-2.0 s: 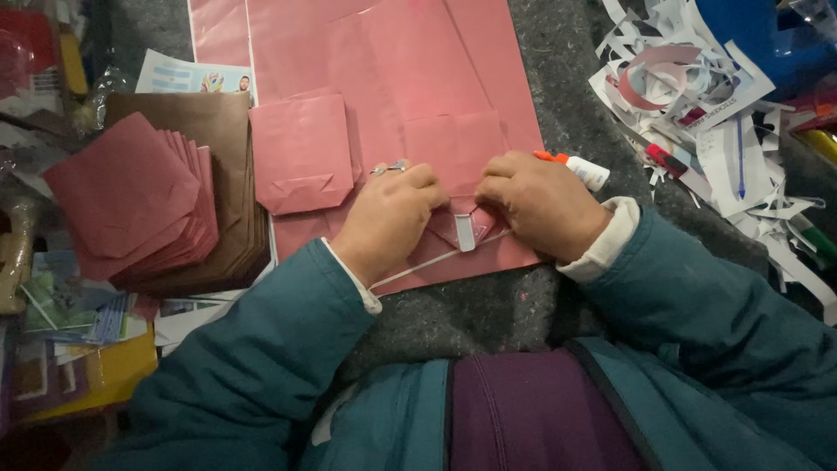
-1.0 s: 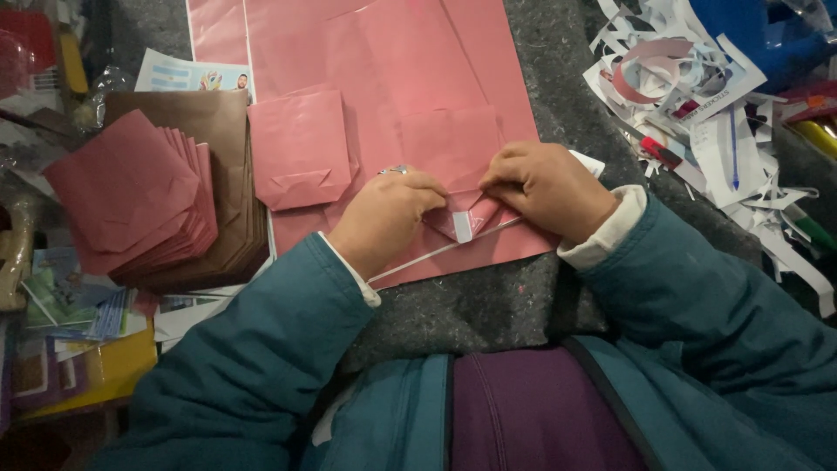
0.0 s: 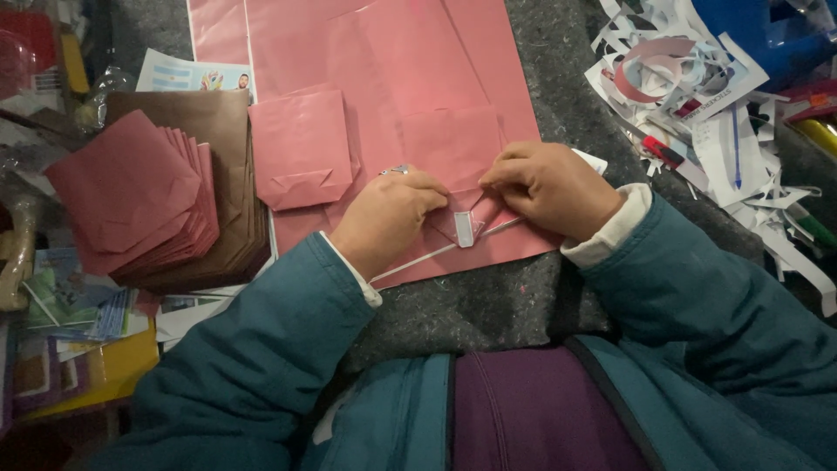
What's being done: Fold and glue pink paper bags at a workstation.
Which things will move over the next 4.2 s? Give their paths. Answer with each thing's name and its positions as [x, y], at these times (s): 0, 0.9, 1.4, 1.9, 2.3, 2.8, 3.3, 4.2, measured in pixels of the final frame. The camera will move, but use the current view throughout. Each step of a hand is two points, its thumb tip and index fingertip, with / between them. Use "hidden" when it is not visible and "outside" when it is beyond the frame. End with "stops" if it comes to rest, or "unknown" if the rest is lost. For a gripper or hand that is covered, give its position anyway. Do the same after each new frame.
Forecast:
left hand: [422, 211]/[441, 206] [422, 213]/[439, 208] [427, 226]/[435, 218] [430, 219]/[421, 225] [437, 235]/[431, 218] [436, 233]/[425, 229] [441, 224]/[431, 221] [446, 222]/[430, 220]
right hand: [499, 195]/[484, 183] [508, 200]/[486, 193] [485, 209]/[449, 203] [469, 212]/[429, 195] [511, 221]/[498, 203] [506, 222]/[494, 212] [498, 222]/[498, 212] [492, 218]/[500, 211]

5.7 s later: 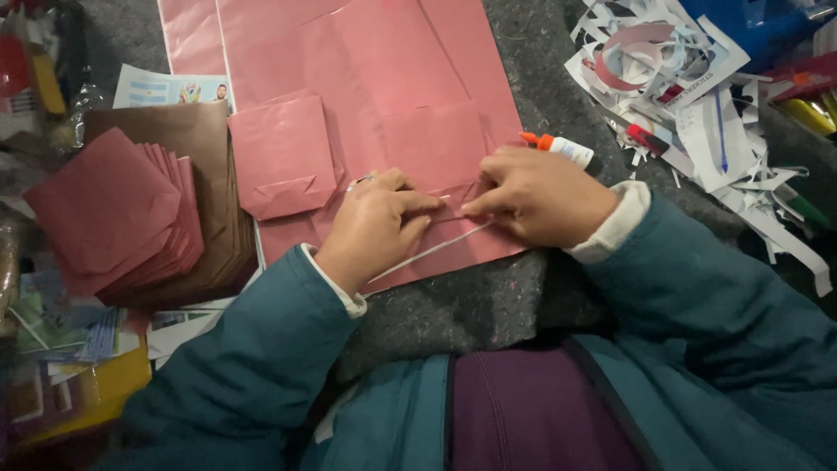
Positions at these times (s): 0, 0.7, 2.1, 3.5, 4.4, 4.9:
left hand: [428, 217]/[436, 205] [422, 222]/[431, 202] [470, 171]/[441, 98] [495, 147]/[447, 90] [477, 284]/[438, 185] [481, 283]/[437, 184]
right hand: [489, 222]/[469, 214] [474, 226]/[449, 205] [520, 140]/[502, 127] [521, 122]/[504, 128] [455, 272]/[452, 187] [494, 219]/[504, 146]

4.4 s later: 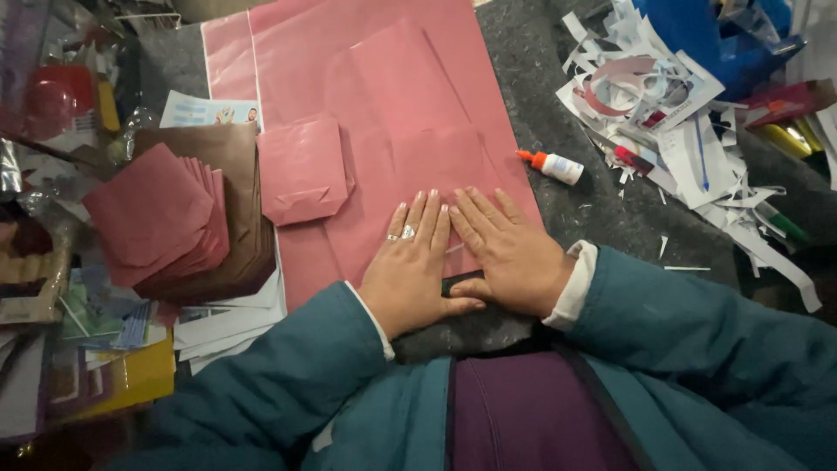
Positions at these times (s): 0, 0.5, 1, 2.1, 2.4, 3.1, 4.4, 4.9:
small pink paper bag: [441, 181] [439, 183] [444, 205] [295, 176] [277, 171] stops
large pink folded paper sleeve: [390, 111] [390, 111] [390, 111] [390, 111] [398, 187] [403, 194] [399, 175] [408, 171]
left hand: [479, 304]/[441, 205] [483, 303]/[439, 203] [444, 266]/[444, 248] [325, 228]/[309, 205] [311, 203]/[302, 206] [309, 206]/[301, 207] [434, 272]/[415, 245] [433, 267]/[418, 242]
right hand: [457, 292]/[455, 206] [496, 239]/[507, 167] [545, 181]/[534, 164] [526, 193]/[521, 176] [496, 217]/[507, 175] [506, 174]/[501, 162] [545, 215]/[541, 196] [546, 220]/[545, 202]

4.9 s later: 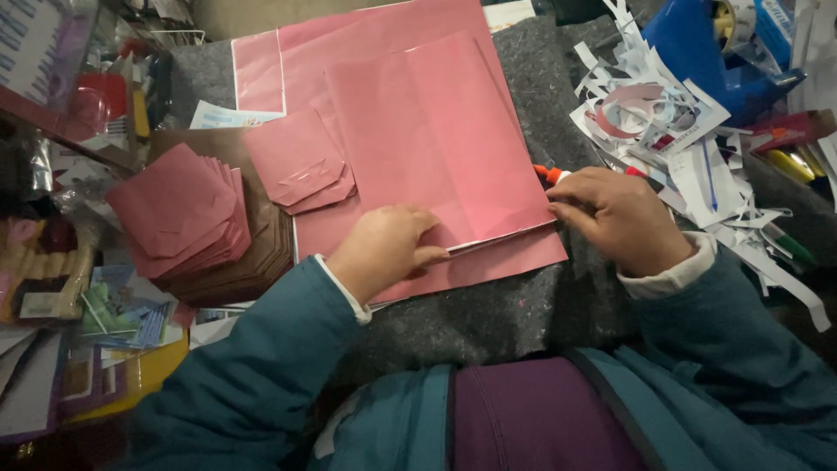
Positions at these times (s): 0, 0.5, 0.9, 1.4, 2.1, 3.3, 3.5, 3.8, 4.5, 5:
left hand: [446, 255]/[432, 232] [444, 250]/[437, 227] [441, 249]/[432, 226] [448, 250]/[431, 225] [457, 256]/[437, 232] [459, 239]/[447, 228] [453, 257]/[442, 235] [429, 245]/[432, 241] [366, 209]/[364, 207] [379, 202]/[353, 168]
right hand: [554, 212]/[553, 195] [527, 237]/[520, 217] [525, 231]/[518, 214] [520, 217]/[517, 208] [543, 229]/[534, 206] [506, 232]/[503, 225] [506, 231]/[505, 225] [514, 229]/[513, 224] [532, 191]/[525, 182] [523, 188]/[539, 150]

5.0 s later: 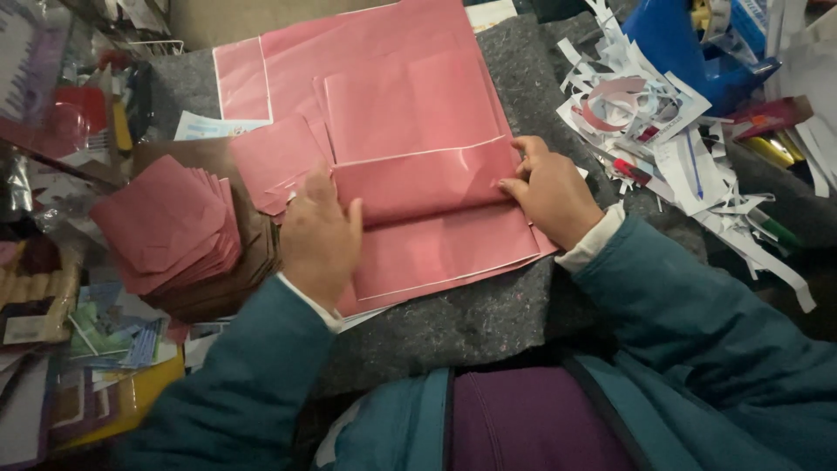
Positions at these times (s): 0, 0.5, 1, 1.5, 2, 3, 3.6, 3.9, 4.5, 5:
left hand: [360, 202]/[332, 169] [460, 244]/[438, 182] [467, 252]/[437, 180] [467, 256]/[437, 177] [467, 257]/[455, 186] [470, 261]/[455, 191] [449, 265]/[418, 190] [424, 270]/[372, 199] [432, 208]/[410, 165] [417, 168]/[406, 144]
right hand: [502, 181]/[516, 143] [501, 175]/[514, 147] [502, 171]/[516, 149] [500, 168]/[520, 154] [500, 165]/[518, 157] [502, 171]/[516, 164] [482, 269]/[503, 189] [480, 267]/[505, 188] [492, 228]/[509, 175] [500, 207]/[508, 164]

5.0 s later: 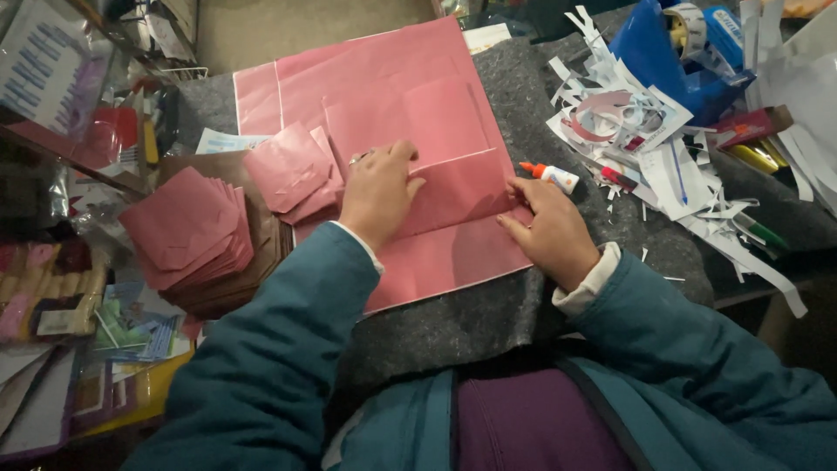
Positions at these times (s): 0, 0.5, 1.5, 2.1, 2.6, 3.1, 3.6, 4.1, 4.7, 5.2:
large pink folded paper sleeve: [416, 160] [411, 171] [398, 179] [398, 177] [402, 179] [404, 177] [406, 178] [404, 177] [404, 174] [404, 181]
large pink folded paper sleeve: [442, 258] [440, 273] [395, 298] stops
left hand: [423, 183]/[413, 161] [403, 187]/[405, 175] [394, 226]/[386, 221] [401, 241]/[394, 234] [401, 246]/[398, 233] [395, 244]/[394, 254] [394, 247]/[395, 260] [406, 248]/[405, 241] [413, 253]/[410, 253] [417, 255]/[409, 247]
right hand: [502, 221]/[509, 180] [504, 217]/[504, 184] [470, 220]/[450, 197] [467, 237]/[453, 219] [427, 255]/[408, 241] [430, 260]/[406, 245] [428, 265]/[404, 245] [429, 265]/[416, 254] [443, 270]/[425, 261] [495, 250]/[479, 241]

